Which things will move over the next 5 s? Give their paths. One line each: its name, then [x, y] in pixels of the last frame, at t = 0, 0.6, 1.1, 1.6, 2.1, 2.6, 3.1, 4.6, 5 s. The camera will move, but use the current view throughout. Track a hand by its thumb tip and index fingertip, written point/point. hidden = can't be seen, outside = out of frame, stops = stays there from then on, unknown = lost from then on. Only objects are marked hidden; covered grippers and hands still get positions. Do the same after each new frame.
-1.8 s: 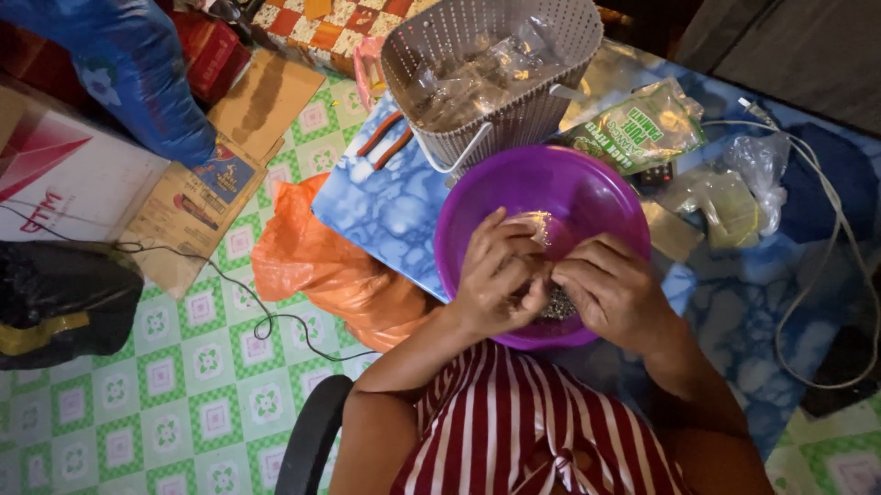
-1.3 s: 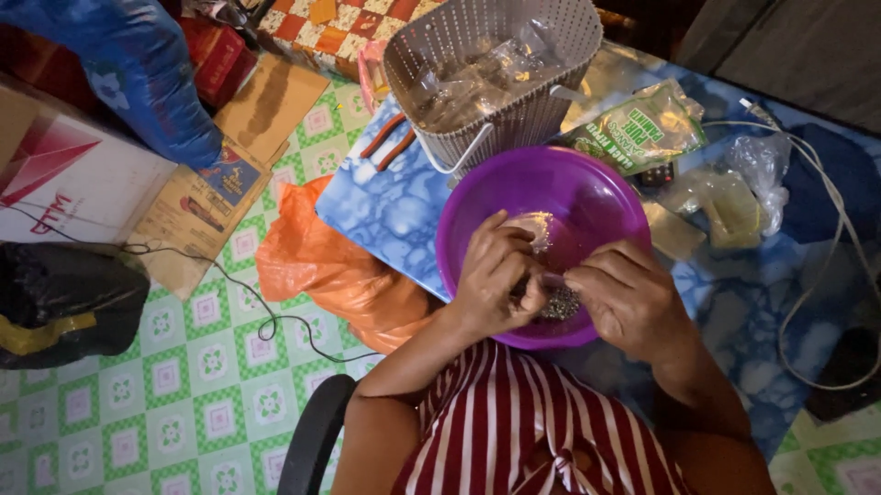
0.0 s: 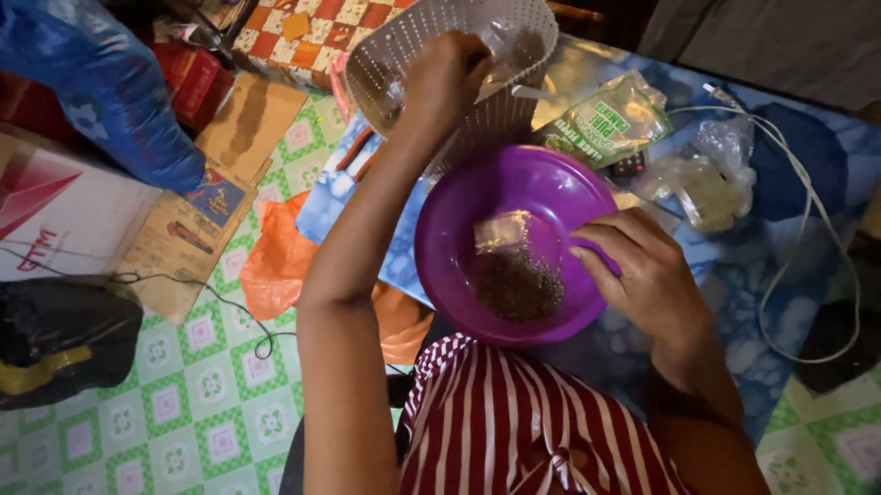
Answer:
small empty clear plastic bag: hidden hidden hidden [509, 224] [509, 225] [525, 233] [528, 237] [524, 246] [523, 261]
left hand: [487, 67]/[484, 59] [482, 85]/[484, 88] [509, 201]/[533, 183] [498, 207]/[502, 213] [510, 236]/[506, 223] [509, 233]/[505, 225] [517, 229]/[513, 213] [530, 248]/[525, 245] [517, 237]/[522, 243]
right hand: [577, 250]/[574, 233] [586, 250]/[587, 232] [593, 243]/[595, 226] [587, 244]/[587, 229] [549, 231]/[550, 205] [560, 209]/[558, 212] [540, 240]/[539, 217] [537, 236]/[532, 237] [534, 246]/[533, 246]

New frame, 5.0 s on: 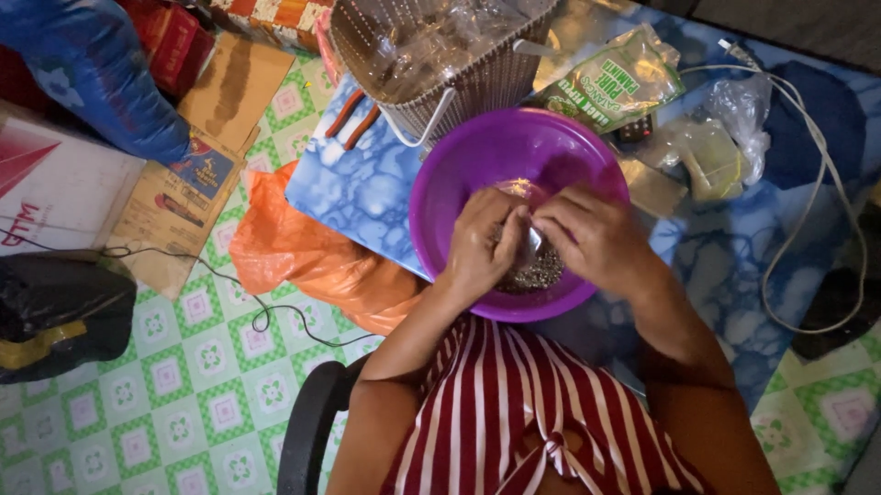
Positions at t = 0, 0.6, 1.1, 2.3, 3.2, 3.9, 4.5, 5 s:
small empty clear plastic bag: [531, 234] [531, 230] [533, 230] [536, 229] [537, 228] [527, 217] stops
left hand: [526, 208]/[531, 215] [533, 212]/[536, 216] [530, 215]/[531, 219] [532, 222]/[538, 220] [533, 220]/[543, 219] [512, 211]/[522, 211] [515, 217]/[521, 206] [534, 239]/[520, 201]
right hand: [543, 218]/[542, 218] [541, 218]/[542, 222] [543, 219]/[544, 223] [545, 212]/[542, 214] [548, 215]/[544, 216] [546, 210]/[541, 204] [526, 226]/[527, 227] [522, 238]/[523, 234]

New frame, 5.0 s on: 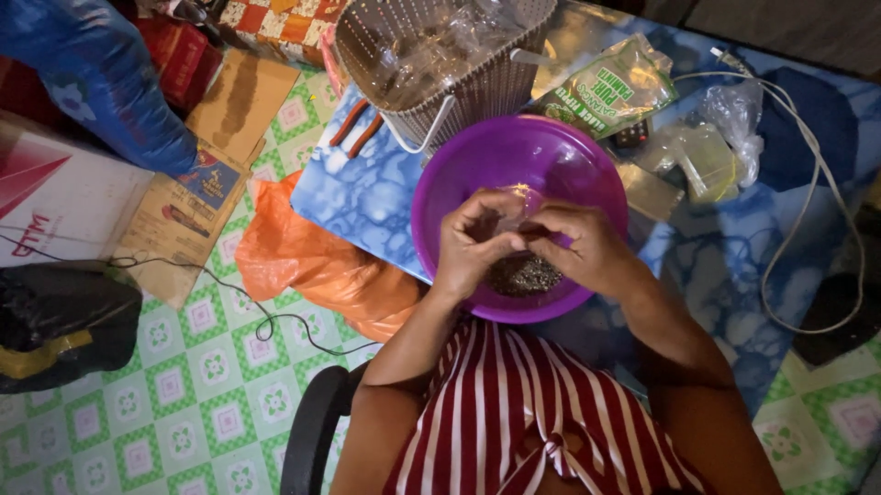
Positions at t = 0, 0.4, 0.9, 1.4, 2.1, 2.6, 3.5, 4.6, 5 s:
small empty clear plastic bag: [520, 223] [521, 216] [519, 210] [518, 211] [501, 228] [530, 207] [503, 205] [499, 192] [497, 196]
left hand: [533, 242]/[520, 205] [520, 226]/[517, 222] [519, 226]/[504, 219] [523, 228]/[505, 220] [535, 244]/[516, 213] [504, 211]/[503, 207] [483, 193]/[484, 170] [485, 183]/[488, 159] [491, 190]/[496, 171]
right hand: [521, 241]/[523, 237] [525, 235]/[524, 219] [537, 222]/[532, 213] [538, 220]/[534, 207] [527, 232]/[518, 230] [522, 230]/[522, 203] [527, 202]/[522, 194] [511, 209]/[512, 186] [507, 210]/[505, 185]

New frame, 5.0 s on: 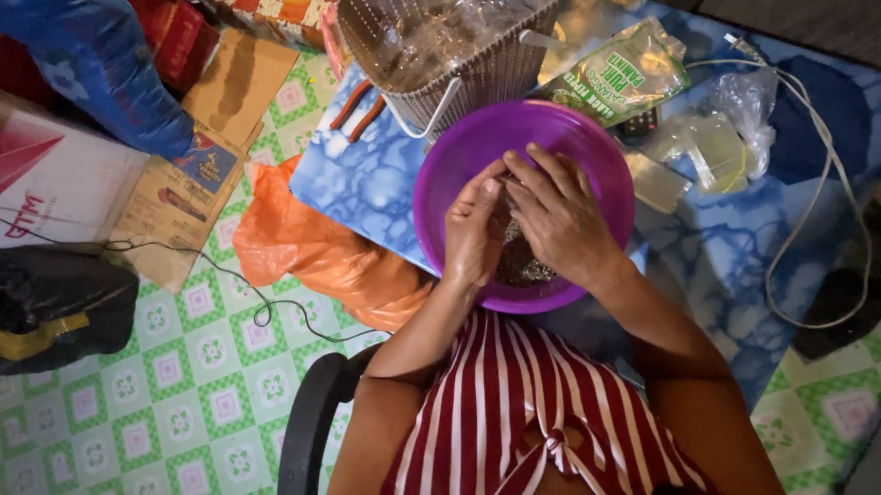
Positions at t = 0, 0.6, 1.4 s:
small empty clear plastic bag: [501, 190] [460, 184] [455, 189]
left hand: [495, 184]/[500, 163] [434, 172]/[441, 156] [432, 179]/[447, 165]
right hand: [510, 204]/[509, 178] [539, 188]/[532, 172] [530, 286]/[554, 279]

